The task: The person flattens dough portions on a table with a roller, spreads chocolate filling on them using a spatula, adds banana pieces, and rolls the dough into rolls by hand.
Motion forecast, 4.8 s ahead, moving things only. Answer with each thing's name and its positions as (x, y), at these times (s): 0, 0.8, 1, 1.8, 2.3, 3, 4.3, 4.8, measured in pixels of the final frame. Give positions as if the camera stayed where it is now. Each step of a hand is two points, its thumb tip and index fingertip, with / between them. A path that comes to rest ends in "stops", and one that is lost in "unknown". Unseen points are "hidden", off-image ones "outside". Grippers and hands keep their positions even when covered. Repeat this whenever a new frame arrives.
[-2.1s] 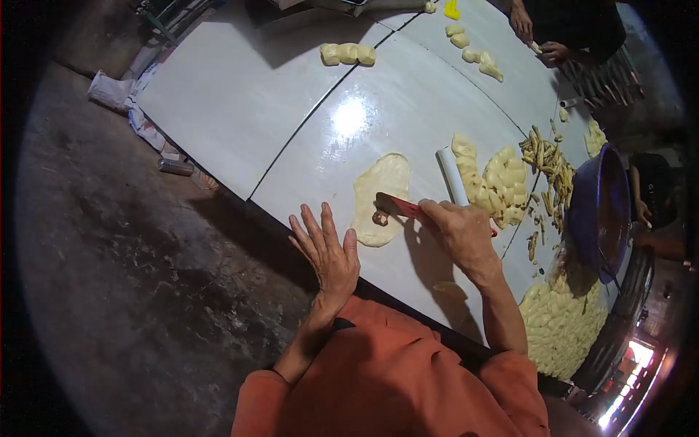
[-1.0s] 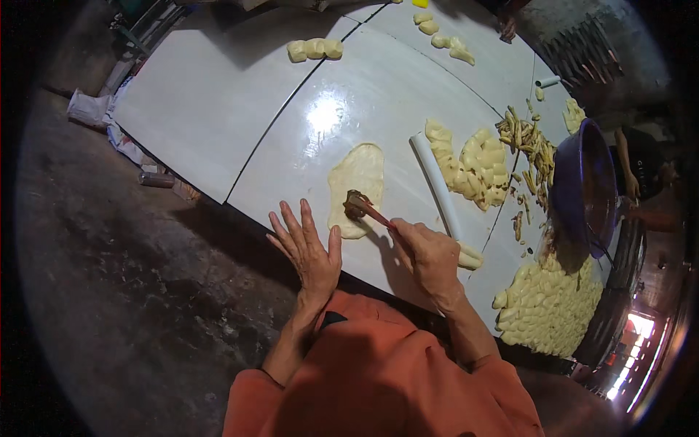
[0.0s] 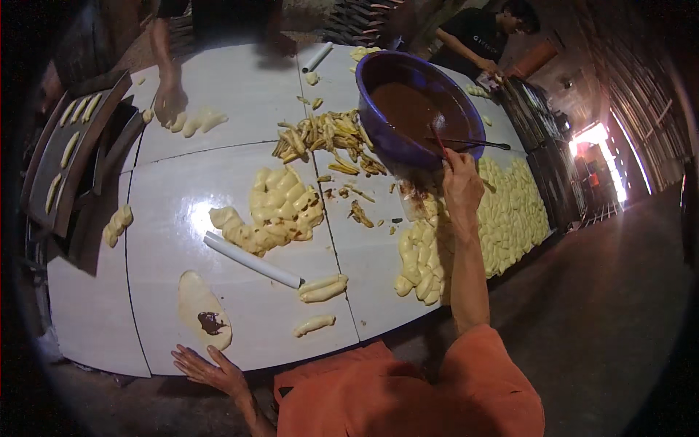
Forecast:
red spatula: (441, 147) (426, 194) (427, 176) (427, 176) (427, 176) (427, 176) (427, 176) (421, 202)
right hand: (442, 161)/(445, 149) (420, 210)/(429, 199) (381, 183)/(383, 176) (358, 168)/(358, 163) (362, 176)/(365, 168) (388, 191)/(385, 182) (367, 213)/(368, 207) (425, 216)/(431, 212)

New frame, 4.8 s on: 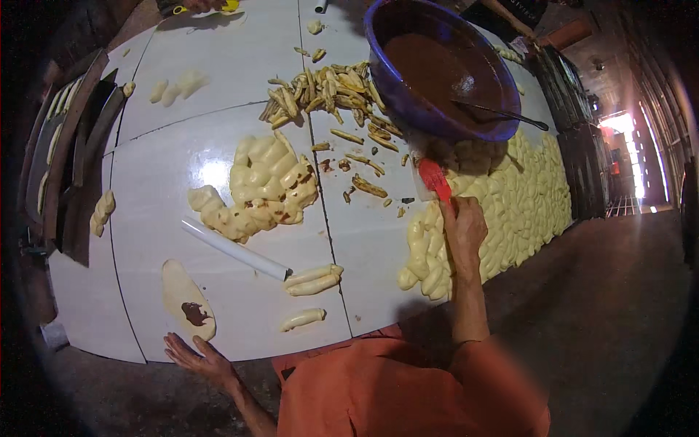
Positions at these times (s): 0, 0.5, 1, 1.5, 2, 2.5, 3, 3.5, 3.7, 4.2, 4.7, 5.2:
red spatula: (442, 191) (387, 207) (388, 197) (456, 200) (453, 208) stops
banana piece: (374, 190) (374, 190) (374, 190) (374, 190) (377, 192) (379, 209) (377, 217) (346, 237) (338, 240) (182, 324) (176, 329) hidden
left hand: (193, 335)/(170, 330) (195, 335)/(173, 330) (197, 333)/(173, 327) (196, 333)/(171, 329) (193, 333)/(171, 329) (194, 333)/(170, 330) (194, 332)/(169, 329) (196, 330)/(172, 326) (204, 335)/(178, 328) (217, 341)/(202, 331) (215, 338)/(206, 330) (192, 318)/(188, 313)
right hand: (445, 197)/(452, 193) (390, 222)/(398, 218) (388, 207)/(395, 212) (449, 207)/(460, 196) (378, 192)/(383, 184) (377, 207)/(376, 195) (381, 219)/(386, 204) (355, 232)/(353, 218) (347, 231)/(349, 216) (222, 314)/(224, 302) (222, 328)/(215, 317) (219, 304)/(213, 298)

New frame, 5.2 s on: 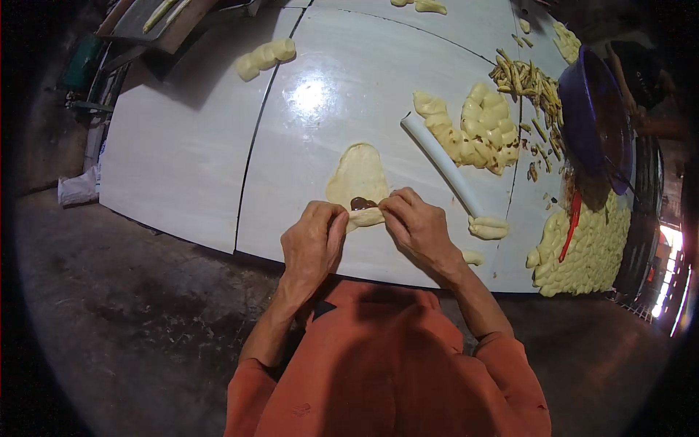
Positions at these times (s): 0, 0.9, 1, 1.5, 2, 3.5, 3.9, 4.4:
dough portion with chocolate filling: (358, 191) (359, 189) (359, 189) (358, 183) (361, 179) (363, 177) (363, 169) (361, 165)
left hand: (343, 217)/(340, 210) (354, 232)/(353, 214) (349, 225)/(352, 210) (345, 217)/(347, 204) (344, 208)/(348, 192) (362, 210)/(343, 137) (338, 193)/(343, 171) (337, 181)/(339, 159)
right hand: (387, 213)/(385, 204) (377, 224)/(380, 211) (377, 220)/(382, 212) (382, 207)/(384, 200) (382, 206)/(377, 188) (372, 209)/(376, 142) (387, 188)/(385, 167) (382, 181)/(377, 155)

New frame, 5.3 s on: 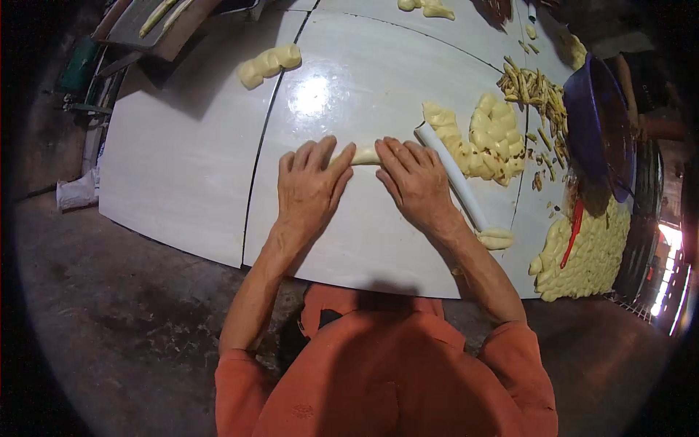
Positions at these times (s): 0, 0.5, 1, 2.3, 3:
dough portion with chocolate filling: (365, 155) (369, 152) (364, 150) (405, 211) (405, 211)
white pipe roller: (454, 176) (459, 178) (533, 185) (545, 190) (545, 190)
short dough roll: (462, 269) (462, 269) (462, 269) (463, 265) (422, 226)
left hand: (348, 170)/(349, 144) (366, 167)/(367, 136) (361, 159)/(362, 137) (411, 266)/(424, 241) (402, 236)/(419, 221)
right hand: (381, 169)/(380, 140) (455, 187)/(462, 167) (526, 193)/(538, 178) (485, 267)/(491, 251) (448, 238)/(450, 222)

